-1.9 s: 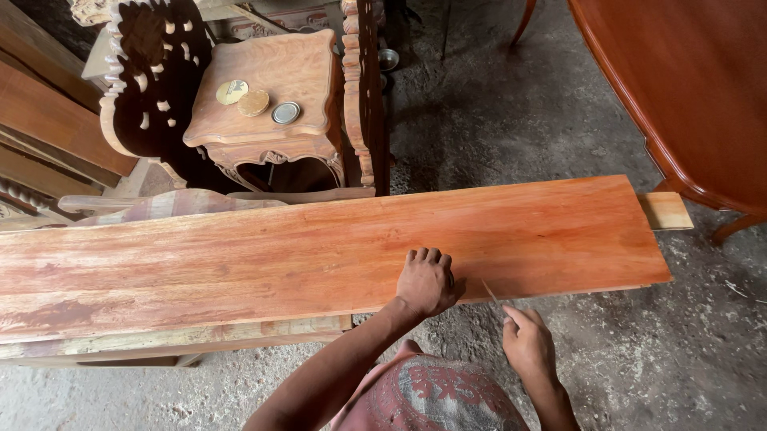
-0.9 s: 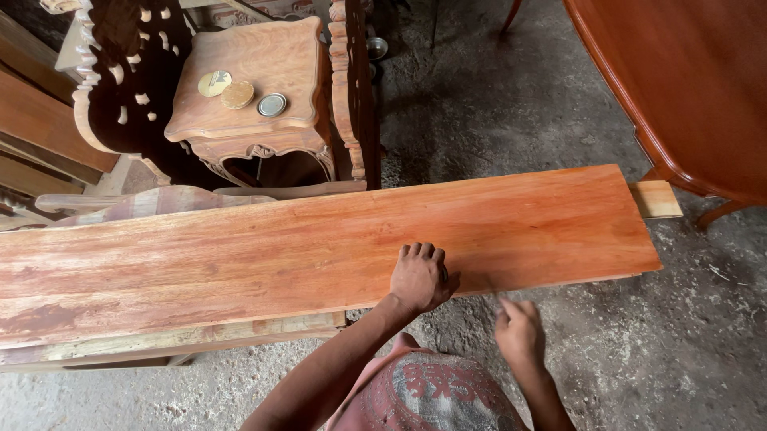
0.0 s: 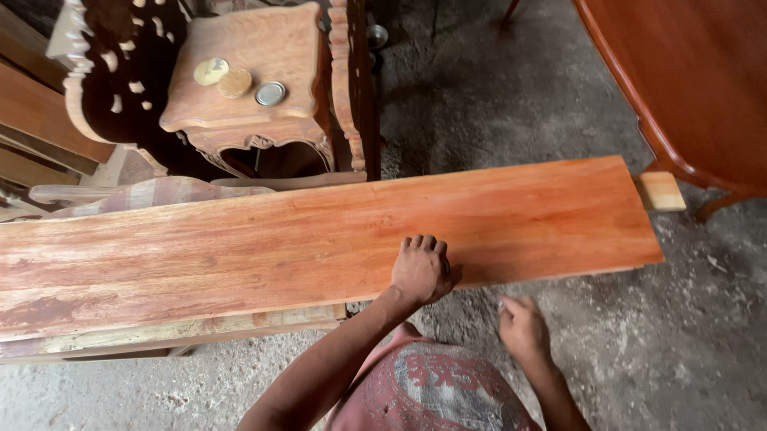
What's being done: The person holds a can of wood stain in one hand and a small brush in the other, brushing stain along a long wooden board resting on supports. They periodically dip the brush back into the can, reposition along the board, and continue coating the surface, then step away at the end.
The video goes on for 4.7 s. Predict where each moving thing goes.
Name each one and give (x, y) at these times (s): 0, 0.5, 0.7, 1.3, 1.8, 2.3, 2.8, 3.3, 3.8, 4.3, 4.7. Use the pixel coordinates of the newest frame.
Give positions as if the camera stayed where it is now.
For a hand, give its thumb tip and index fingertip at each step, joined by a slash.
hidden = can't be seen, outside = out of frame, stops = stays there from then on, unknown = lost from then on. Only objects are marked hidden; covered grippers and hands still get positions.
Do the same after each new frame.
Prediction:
small yellow can of stain: hidden (442, 267) (443, 267) (427, 270) (411, 279) stops
small knife-like applicator: (499, 297) (510, 281) (496, 294) (511, 277) (481, 297) (485, 277) (474, 259) (506, 282) (525, 281) (501, 284) (492, 291)
left hand: (461, 268)/(436, 253) (461, 268)/(440, 252) (460, 268)/(440, 252) (437, 295)/(419, 240) (425, 301)/(399, 251) stops
right hand: (505, 307)/(505, 293) (513, 304)/(514, 287) (504, 316)/(504, 297) (508, 305)/(509, 288) (499, 318)/(499, 300) (487, 302)/(487, 286) (476, 284)/(475, 268) (513, 304)/(509, 289) (527, 309)/(526, 290) (509, 307)/(510, 288) (509, 312)/(507, 296)

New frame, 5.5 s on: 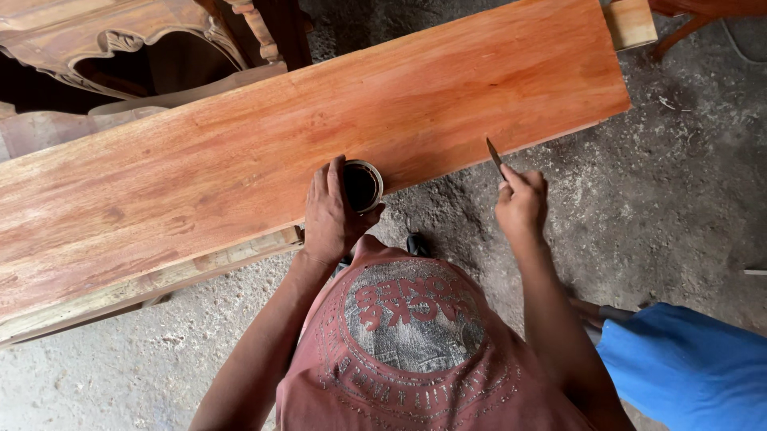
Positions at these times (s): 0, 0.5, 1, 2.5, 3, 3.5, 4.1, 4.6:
small yellow can of stain: (358, 187) (356, 188) (396, 189) (373, 164) stops
small knife-like applicator: (497, 160) (453, 190) (416, 185) (540, 154) (496, 156) (512, 157) (494, 158) (548, 139)
left hand: (378, 209)/(338, 155) (378, 212)/(335, 165) (396, 215)/(380, 158) (392, 188)/(353, 140) stops
right hand: (496, 189)/(495, 173) (474, 205)/(466, 191) (433, 199)/(425, 180) (541, 183)/(541, 164) (500, 176)/(506, 164) (513, 189)/(511, 174) (521, 183)/(518, 165) (541, 171)/(539, 152)

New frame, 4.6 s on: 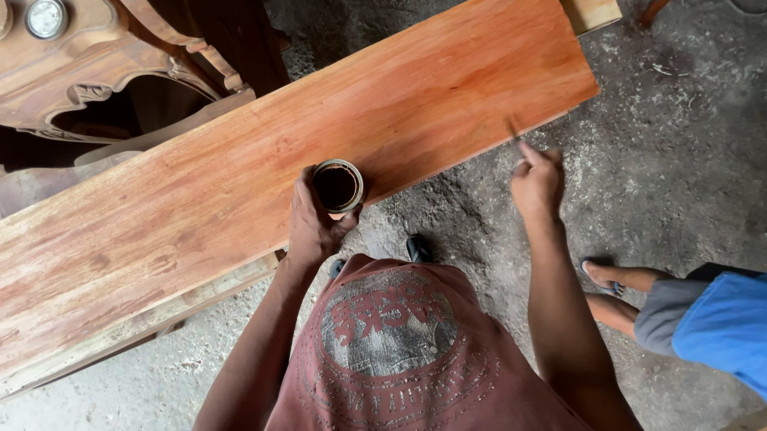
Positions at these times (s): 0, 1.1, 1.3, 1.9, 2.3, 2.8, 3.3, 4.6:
small yellow can of stain: (337, 187) (335, 187) (337, 203) (307, 315) (250, 376) outside outside outside
small knife-like applicator: (516, 135) (555, 117) (471, 175) (386, 221) (252, 387) (235, 345) (142, 303) outside
left hand: (360, 208)/(311, 165) (360, 211)/(315, 166) (364, 226)/(318, 185) (336, 322)/(271, 314) (276, 391)/(205, 388) outside outside outside
right hand: (513, 169)/(510, 150) (557, 142)/(557, 126) (487, 191)/(482, 178) (410, 228)/(398, 217) (279, 378)/(263, 378) (254, 345)/(243, 336) (154, 299)/(139, 292) outside

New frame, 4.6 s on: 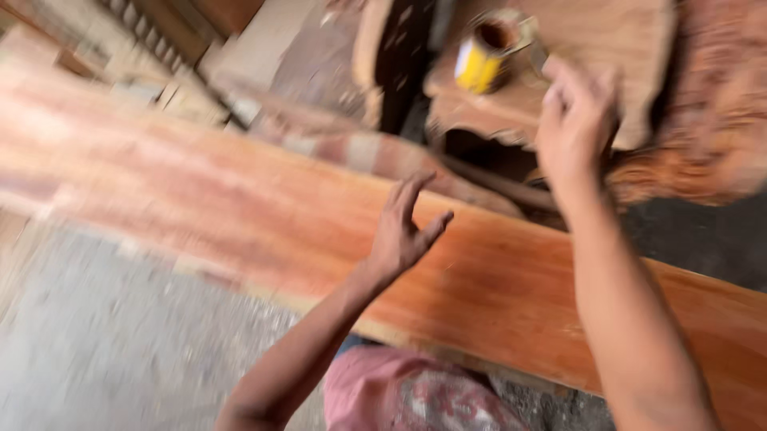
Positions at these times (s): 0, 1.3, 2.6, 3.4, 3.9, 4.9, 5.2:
long reddish wooden board: (348, 245) (317, 237) (370, 297) (310, 370) outside outside outside
small knife-like applicator: (538, 54) (487, 38) (487, 38) (487, 38) (487, 38) hidden hidden
left hand: (446, 216)/(428, 177) (357, 299)/(348, 299) (306, 327)/(329, 319) (222, 353)/(260, 328) outside outside outside
right hand: (560, 102)/(553, 74) (476, 215)/(489, 196) (451, 255)/(475, 273) (378, 385)/(403, 399) outside outside outside

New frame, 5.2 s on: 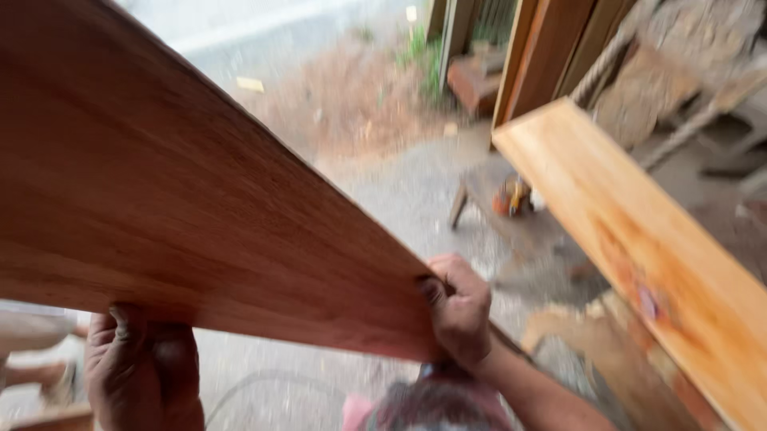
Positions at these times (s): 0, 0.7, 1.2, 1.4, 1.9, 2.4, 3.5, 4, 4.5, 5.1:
long reddish wooden board: (180, 204) (320, 49) outside outside outside outside outside outside outside outside
left hand: (112, 305)/(135, 285) (205, 11)/(214, 17) outside outside outside outside outside outside outside outside
right hand: (424, 283)/(425, 277) (415, 66)/(420, 91) outside outside outside outside outside outside outside outside

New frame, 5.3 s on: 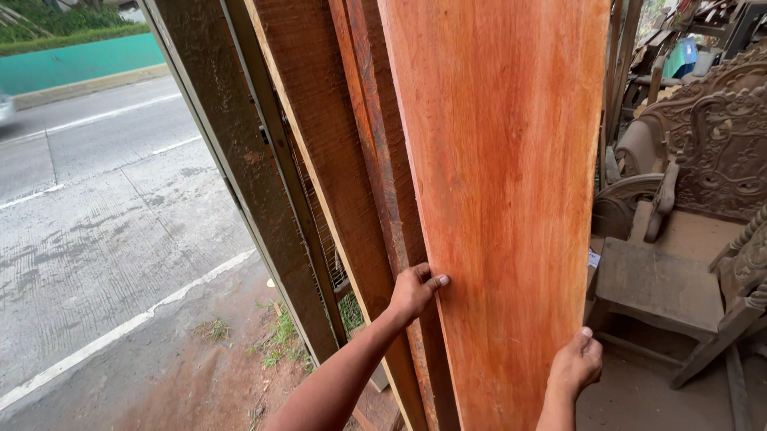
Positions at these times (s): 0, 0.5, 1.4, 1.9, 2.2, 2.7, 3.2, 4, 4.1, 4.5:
long reddish wooden board: (503, 192) (455, 187) (461, 182) (477, 218) (482, 232) (471, 204) (490, 194) (486, 375) outside outside
left hand: (446, 278)/(444, 276) (439, 276)/(432, 279) (403, 340)/(401, 342) (360, 378)/(357, 359) (415, 334)/(401, 302) (436, 247)/(433, 258) (406, 313)/(422, 325) (217, 426)/(282, 425) outside unknown
right hand: (587, 327)/(580, 335) (512, 269)/(512, 267) (485, 322)/(492, 316) (439, 322)/(446, 307) (495, 232)/(502, 224) (517, 194)/(519, 200) (559, 261)/(554, 260) unknown

